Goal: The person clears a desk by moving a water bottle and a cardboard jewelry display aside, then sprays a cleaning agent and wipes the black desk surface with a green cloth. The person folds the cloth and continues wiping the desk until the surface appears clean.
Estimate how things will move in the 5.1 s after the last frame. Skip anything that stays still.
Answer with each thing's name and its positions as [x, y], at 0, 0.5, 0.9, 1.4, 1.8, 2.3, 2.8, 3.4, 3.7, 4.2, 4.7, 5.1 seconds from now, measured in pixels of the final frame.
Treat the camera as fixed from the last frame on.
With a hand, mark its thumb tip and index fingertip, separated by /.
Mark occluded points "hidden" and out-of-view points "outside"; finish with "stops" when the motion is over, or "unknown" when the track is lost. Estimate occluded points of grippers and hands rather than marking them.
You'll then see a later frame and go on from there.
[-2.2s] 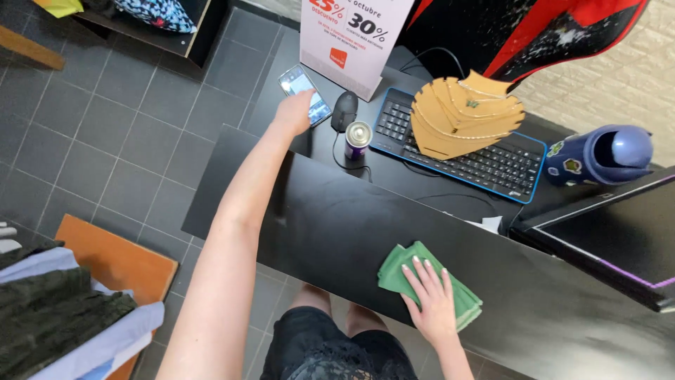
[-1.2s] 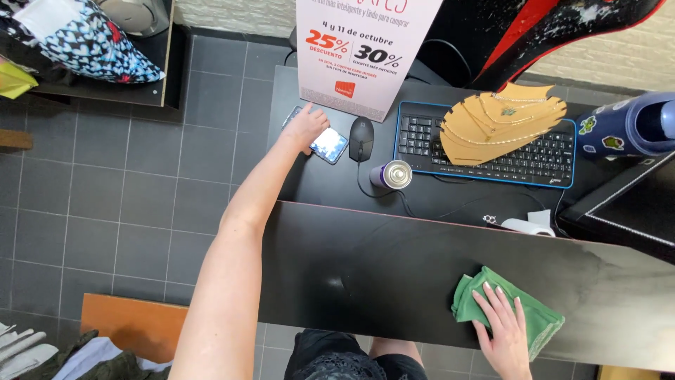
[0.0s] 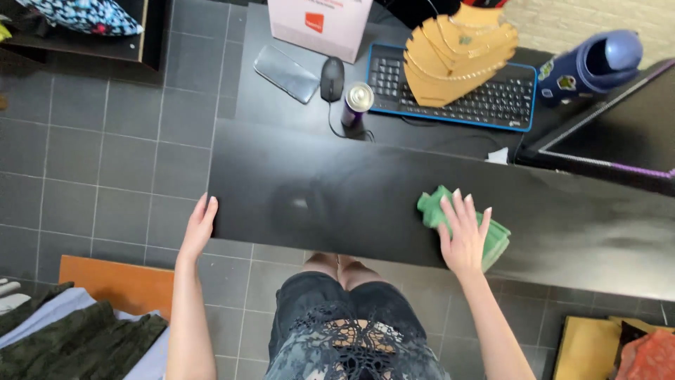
green cloth: [463, 226] [461, 222] [428, 194] [277, 221] [354, 170] [255, 179] [228, 180] [233, 229] [237, 186] [234, 212] [241, 156] [335, 156]
left hand: [213, 197]/[211, 191] [208, 201]/[207, 188] [207, 200]/[205, 188] [208, 203]/[207, 187] [206, 208]/[210, 192] [203, 206]/[211, 190] [210, 206]/[219, 195] [171, 210]/[216, 188] [173, 214]/[219, 198] [163, 209]/[216, 193] [197, 207]/[207, 190] [196, 208]/[205, 191]
right hand: [441, 222]/[441, 199] [451, 226]/[444, 207] [410, 189]/[416, 170] [257, 236]/[243, 217] [332, 162]/[340, 143] [241, 192]/[222, 174] [206, 194]/[191, 173] [216, 254]/[196, 237] [219, 206]/[204, 188] [214, 235]/[197, 213] [215, 163]/[208, 137] [312, 160]/[307, 135]

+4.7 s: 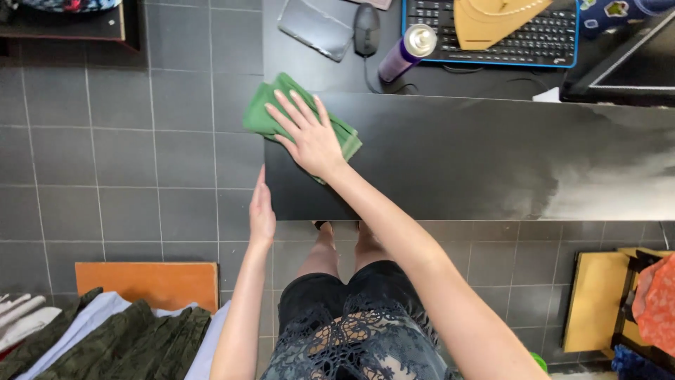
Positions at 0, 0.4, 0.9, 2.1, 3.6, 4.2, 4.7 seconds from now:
green cloth: [301, 125] [400, 113] [544, 144] [420, 107] [422, 206] [301, 151] [516, 142]
left hand: [260, 186]/[263, 167] [260, 187]/[263, 168] [260, 186]/[262, 168] [262, 187]/[266, 167] [239, 193]/[257, 166] [249, 195]/[263, 174] [277, 188]/[263, 169]
right hand: [273, 135]/[264, 106] [373, 120]/[370, 93] [535, 128]/[557, 111] [398, 129]/[386, 106] [404, 230]/[392, 209] [275, 170]/[261, 144] [501, 130]/[521, 110]

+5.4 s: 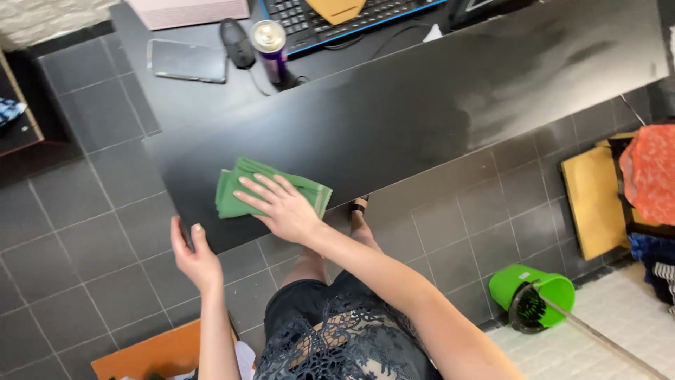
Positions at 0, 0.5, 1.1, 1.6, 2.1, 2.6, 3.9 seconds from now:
green cloth: [271, 193] [462, 120] [443, 65] [347, 110] [481, 74] [259, 112] [232, 149]
left hand: [197, 226]/[175, 219] [191, 229]/[176, 222] [190, 231]/[180, 222] [189, 234]/[179, 222] [190, 234]/[175, 224] [193, 230]/[176, 216] [162, 252]/[179, 217]
right hand: [250, 213]/[234, 194] [439, 130]/[443, 101] [415, 62]/[433, 34] [337, 127]/[317, 115] [464, 70]/[469, 45] [241, 144]/[218, 126] [214, 179]/[188, 161]

